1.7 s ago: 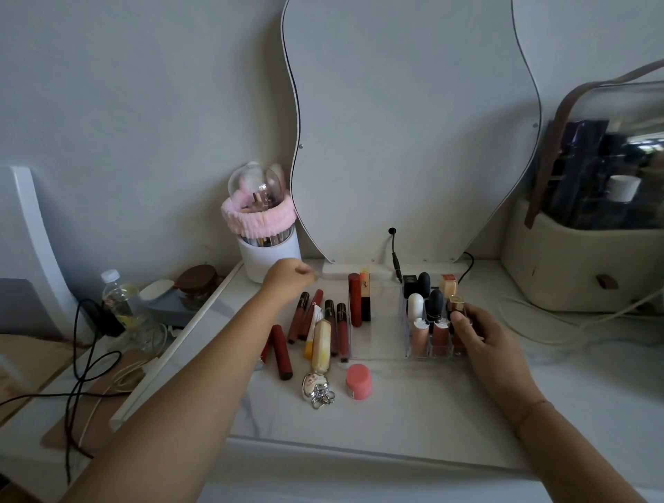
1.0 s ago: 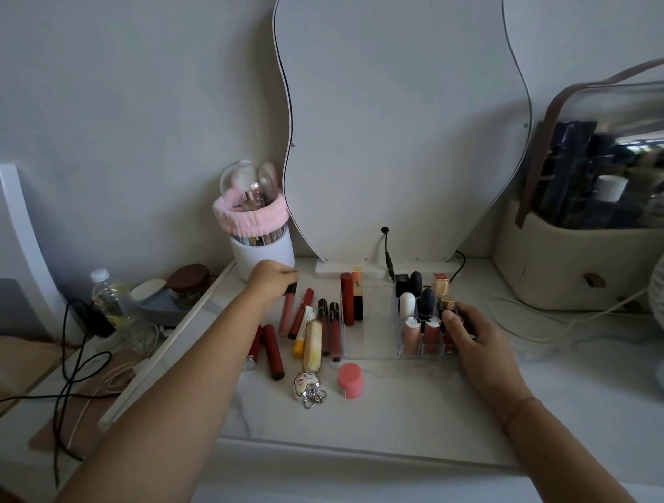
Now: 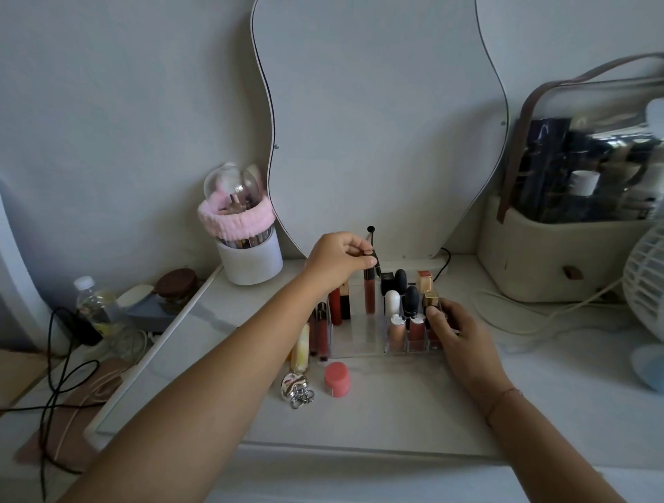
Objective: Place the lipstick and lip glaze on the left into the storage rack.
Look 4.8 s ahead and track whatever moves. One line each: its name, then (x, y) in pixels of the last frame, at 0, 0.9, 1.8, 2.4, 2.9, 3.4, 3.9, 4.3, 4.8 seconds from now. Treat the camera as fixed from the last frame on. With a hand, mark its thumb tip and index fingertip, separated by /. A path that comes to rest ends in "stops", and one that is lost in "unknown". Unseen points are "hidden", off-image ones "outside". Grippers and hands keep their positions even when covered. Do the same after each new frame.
slim bright red lip glaze: (289, 315) (289, 315) (280, 285) (349, 255) (354, 288) (359, 288) stops
left hand: (377, 260)/(374, 248) (341, 238)/(339, 235) (284, 265)/(282, 258) (353, 235)/(351, 222) (362, 273)/(359, 258) (367, 279)/(363, 258) (284, 290)/(281, 281) (250, 331)/(240, 325) (242, 327)/(239, 317)

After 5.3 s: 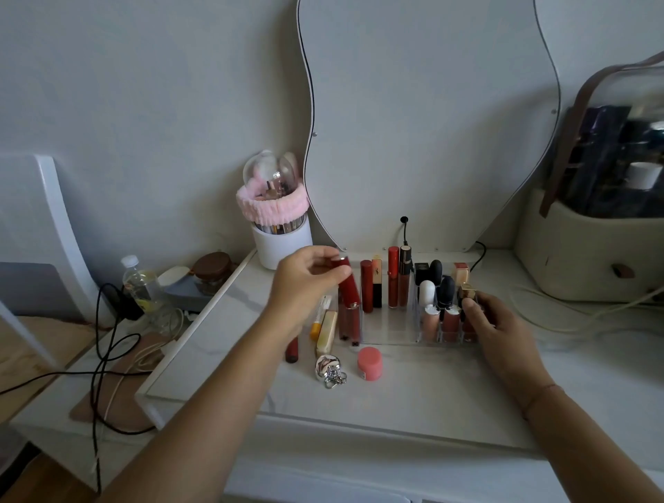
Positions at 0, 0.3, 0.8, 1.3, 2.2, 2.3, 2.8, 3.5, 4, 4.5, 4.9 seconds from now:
thick red lip glaze with silver end: (348, 282) (369, 291) (369, 302) stops
brown lip glaze with dark cap: (343, 322) (343, 322) (343, 322) (343, 322) (343, 322) (343, 322) (340, 316) (358, 249) (387, 280) stops
left hand: (346, 272)/(340, 254) (375, 284)/(366, 269) (372, 293)/(360, 276) (325, 285)/(321, 287) (352, 287)/(346, 286) (355, 286)/(344, 286) (355, 291)/(340, 290) (349, 212)/(351, 201) (395, 256)/(393, 247) (391, 256)/(388, 248) (390, 257)/(387, 246)

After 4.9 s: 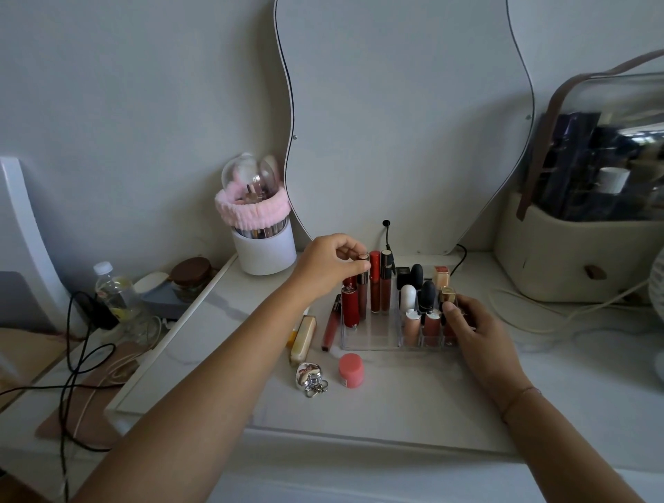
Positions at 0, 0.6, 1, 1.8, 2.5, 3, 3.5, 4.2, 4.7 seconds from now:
rose lip glaze with dark cap: (332, 324) (332, 324) (332, 324) (332, 324) (332, 324) (326, 322) (322, 281) (379, 282) (375, 287)
left hand: (371, 262)/(368, 251) (371, 260)/(370, 254) (374, 263)/(371, 253) (372, 258)/(364, 246) (344, 298)/(336, 292) (341, 298)/(333, 296) (321, 254)/(320, 244) (390, 255)/(386, 246) (384, 266)/(381, 251)

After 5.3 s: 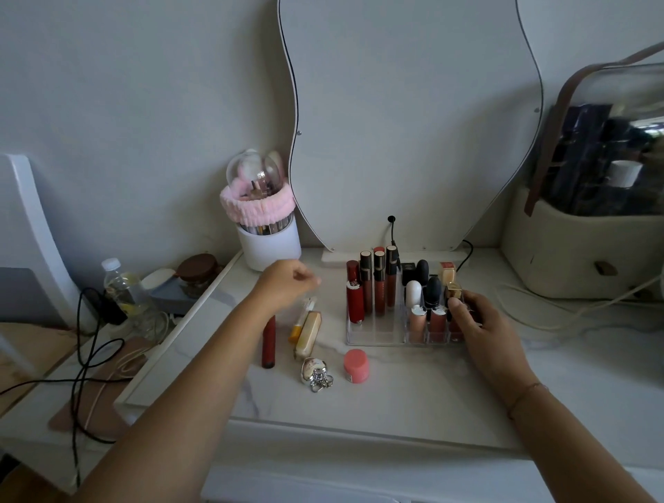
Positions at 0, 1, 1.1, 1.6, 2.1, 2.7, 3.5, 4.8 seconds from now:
white tube with yellow cap: (302, 320) (333, 254) (360, 253) (399, 279) (395, 288) (394, 291) (399, 286) (399, 286)
dark red matte lipstick tube: (269, 341) (269, 341) (269, 341) (269, 341) (269, 341) (269, 341) (269, 341) (373, 299)
left hand: (321, 279)/(314, 278) (334, 225)/(335, 218) (355, 224)/(355, 217) (407, 257)/(402, 249) (403, 263)/(397, 260) (404, 272)/(400, 257) (260, 321)/(238, 326) (374, 290)/(362, 282)

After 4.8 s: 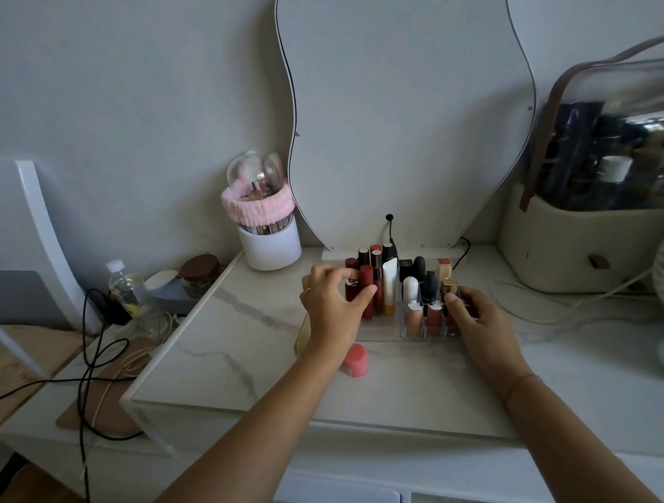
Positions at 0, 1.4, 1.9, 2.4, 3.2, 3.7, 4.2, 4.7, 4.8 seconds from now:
square gold lipstick: (302, 336) (365, 291) (392, 293) (386, 295) stops
silver charm-shaped lip balm: (320, 369) (320, 369) (320, 369) (320, 369) (319, 364) (351, 281) (357, 311) (361, 327) (361, 327)
left hand: (372, 286)/(360, 278) (370, 285)/(365, 274) (397, 296)/(385, 291) (387, 289)/(371, 294) (323, 375)/(327, 352) (357, 288)/(352, 266) (364, 322)/(353, 297) (363, 333)/(356, 325) (366, 358)/(358, 338)

